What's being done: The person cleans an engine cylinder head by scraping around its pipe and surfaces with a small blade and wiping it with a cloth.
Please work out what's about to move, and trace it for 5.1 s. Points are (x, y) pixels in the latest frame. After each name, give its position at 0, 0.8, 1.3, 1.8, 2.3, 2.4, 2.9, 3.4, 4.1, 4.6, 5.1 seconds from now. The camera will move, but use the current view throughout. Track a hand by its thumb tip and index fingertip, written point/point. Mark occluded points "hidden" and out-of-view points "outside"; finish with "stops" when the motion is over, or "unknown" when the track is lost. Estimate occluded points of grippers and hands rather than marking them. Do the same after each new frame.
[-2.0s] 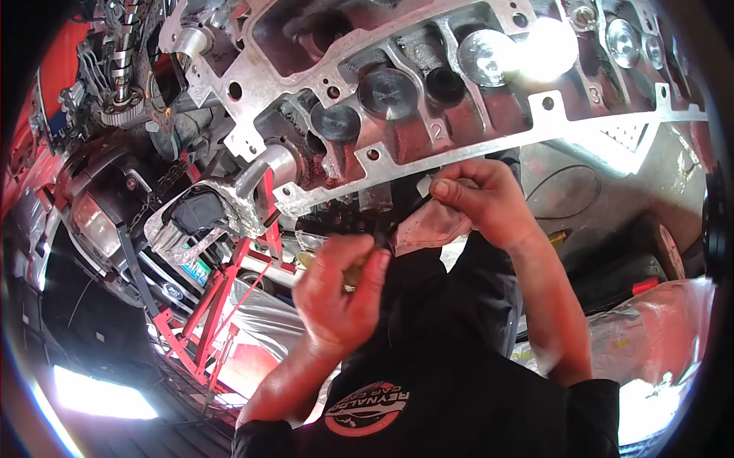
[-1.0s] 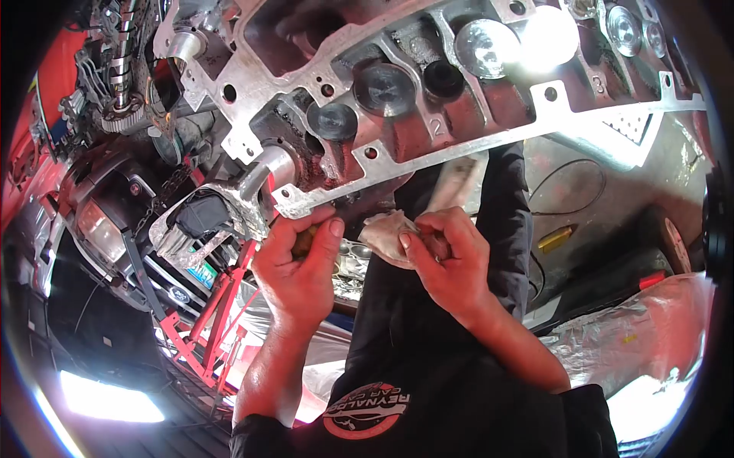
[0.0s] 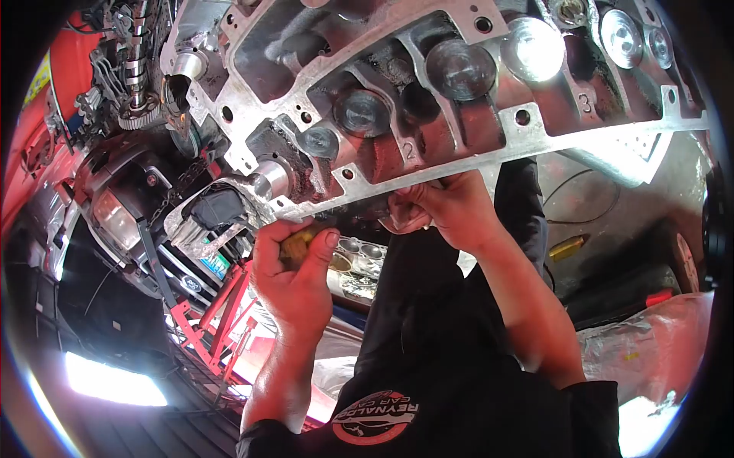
small yellow-handled scraper blade: (319, 229) (327, 226) (372, 243) (436, 218) (389, 217) (390, 217) (391, 201) (407, 195) (405, 193) (404, 196) (396, 200)
dirty grey glove-like cloth: (406, 213) (407, 204) (418, 225) (469, 235) (466, 151) (464, 152) (469, 159) stops
left hand: (328, 231)/(302, 225) (328, 232)/(306, 226) (371, 247)/(359, 249) (441, 233)/(456, 239) (388, 231)/(438, 212) (388, 231)/(439, 212) (395, 209)/(436, 196) (417, 204)/(447, 199) (413, 201)/(435, 204) (414, 200)/(432, 211) (402, 210)/(425, 214)
right hand: (402, 182)/(396, 187) (405, 174)/(398, 183) (420, 199)/(419, 209) (444, 212)/(446, 189) (495, 145)/(485, 144) (493, 147)/(484, 148) (491, 153)/(484, 151) (487, 155)/(481, 154) (489, 156)/(483, 153) (489, 156)/(482, 154) (488, 150)/(483, 146)

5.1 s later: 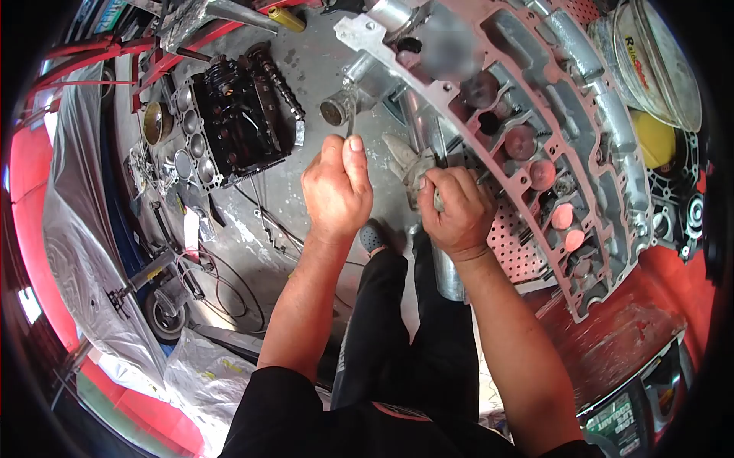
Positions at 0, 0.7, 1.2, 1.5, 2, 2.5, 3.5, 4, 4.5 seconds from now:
small yellow-handled scraper blade: (350, 128) (354, 139) (350, 122) (357, 127) (348, 124) (332, 116) (343, 123) (337, 120) (351, 124)
left hand: (350, 137)/(344, 160) (359, 153)/(351, 171) (352, 134)/(337, 148) (356, 137)/(340, 149) (344, 134)/(331, 148) (335, 133)/(318, 143) (343, 131)/(323, 138) (348, 137)/(332, 148) (347, 126)/(364, 161)

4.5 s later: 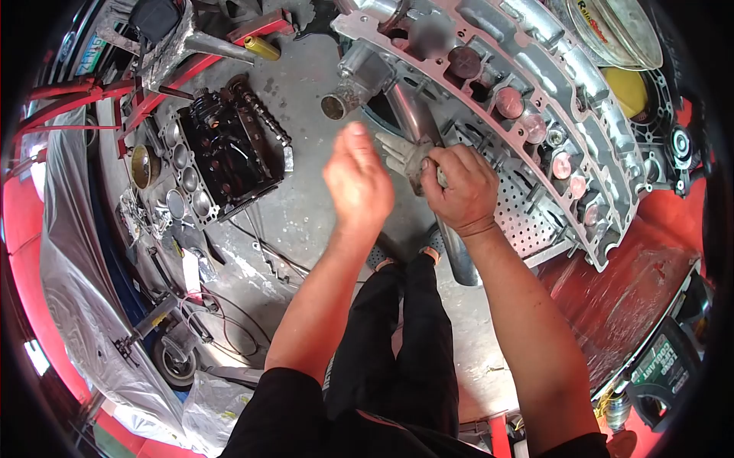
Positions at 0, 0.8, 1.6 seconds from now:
left hand: (347, 119)/(366, 153) (357, 118)/(378, 142) (360, 125)/(354, 143)

